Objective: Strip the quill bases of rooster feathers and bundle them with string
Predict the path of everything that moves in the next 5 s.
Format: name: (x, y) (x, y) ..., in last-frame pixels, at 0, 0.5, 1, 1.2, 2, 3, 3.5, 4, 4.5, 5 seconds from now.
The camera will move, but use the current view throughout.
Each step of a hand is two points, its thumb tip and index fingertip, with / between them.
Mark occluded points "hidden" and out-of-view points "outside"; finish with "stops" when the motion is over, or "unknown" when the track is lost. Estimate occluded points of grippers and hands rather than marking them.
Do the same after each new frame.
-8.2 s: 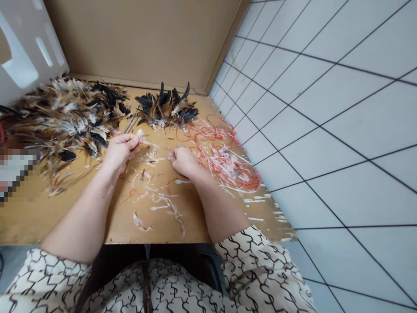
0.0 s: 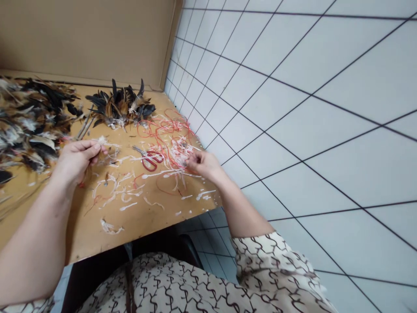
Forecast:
small bundle of brown feathers: (100, 144) (99, 144) (100, 143) (99, 142) (111, 143) (109, 143) (112, 143) (115, 145) (130, 153) (123, 152)
length of white string: hidden hidden (161, 137) (152, 143) (134, 141) (125, 152) (125, 154) (123, 157) (138, 157) (132, 159)
left hand: (103, 147)/(104, 148) (107, 144)/(103, 148) (107, 144)/(105, 147) (107, 143)/(106, 148) (119, 146)/(116, 149) (117, 148)/(115, 152) (118, 147)/(115, 154) (122, 146)/(121, 154) (134, 152)/(131, 165) (129, 152)/(125, 166)
right hand: (187, 163)/(190, 166) (179, 140)/(184, 147) (154, 126)/(154, 132) (148, 137)/(148, 140) (135, 142)/(140, 144) (130, 147)/(136, 147) (129, 148)/(144, 156) (127, 153)/(139, 161) (144, 151)/(159, 156) (138, 151)/(154, 160)

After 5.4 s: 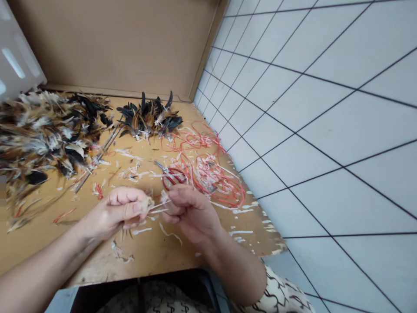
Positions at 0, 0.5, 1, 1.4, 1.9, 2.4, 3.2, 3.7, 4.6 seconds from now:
small bundle of brown feathers: (146, 206) (131, 216) (116, 239) (86, 229) (64, 145) (121, 155) (120, 159) (129, 165) (130, 171)
length of white string: (159, 208) (148, 223) (140, 236) (147, 224) (134, 182) (132, 187) (131, 167) (129, 181) (134, 178)
left hand: (146, 202)/(141, 219) (132, 218)/(127, 233) (120, 237)/(114, 258) (85, 237)/(81, 251) (75, 146)/(72, 154) (122, 154)/(126, 162) (120, 157)/(122, 164) (132, 165)/(133, 173) (140, 169)/(131, 182)
right hand: (169, 194)/(187, 203) (158, 212)/(178, 227) (155, 223)/(180, 237) (201, 192)/(214, 215) (174, 152)/(171, 160) (132, 164)/(134, 144) (136, 168)/(139, 175) (135, 174)/(136, 181) (136, 176)/(140, 180)

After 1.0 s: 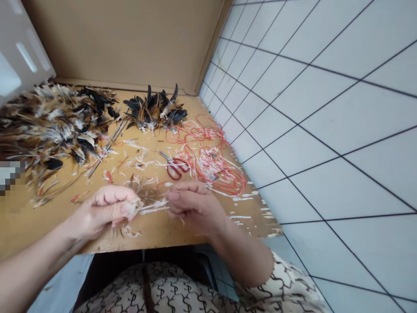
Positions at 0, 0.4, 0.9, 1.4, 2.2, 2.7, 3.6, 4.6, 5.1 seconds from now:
small bundle of brown feathers: (133, 208) (107, 201) (87, 131) (134, 142) (131, 148) (139, 153) (140, 159) stops
length of white string: (153, 207) (158, 199) (147, 165) (143, 172) (141, 155) (139, 168) (143, 165) (145, 159) (149, 155)
left hand: (138, 205)/(131, 224) (107, 206)/(104, 218) (96, 132)/(93, 139) (135, 141)/(138, 149) (131, 146)/(132, 153) (142, 153)/(142, 161) (149, 157)/(141, 168) (140, 158)/(140, 165) (136, 158)/(138, 166)
right hand: (166, 196)/(187, 210) (206, 174)/(217, 195) (182, 138)/(179, 146) (143, 150)/(144, 133) (146, 155)/(149, 162) (144, 162)/(144, 169) (145, 164)/(148, 168) (147, 155)/(149, 161) (152, 145)/(159, 156)

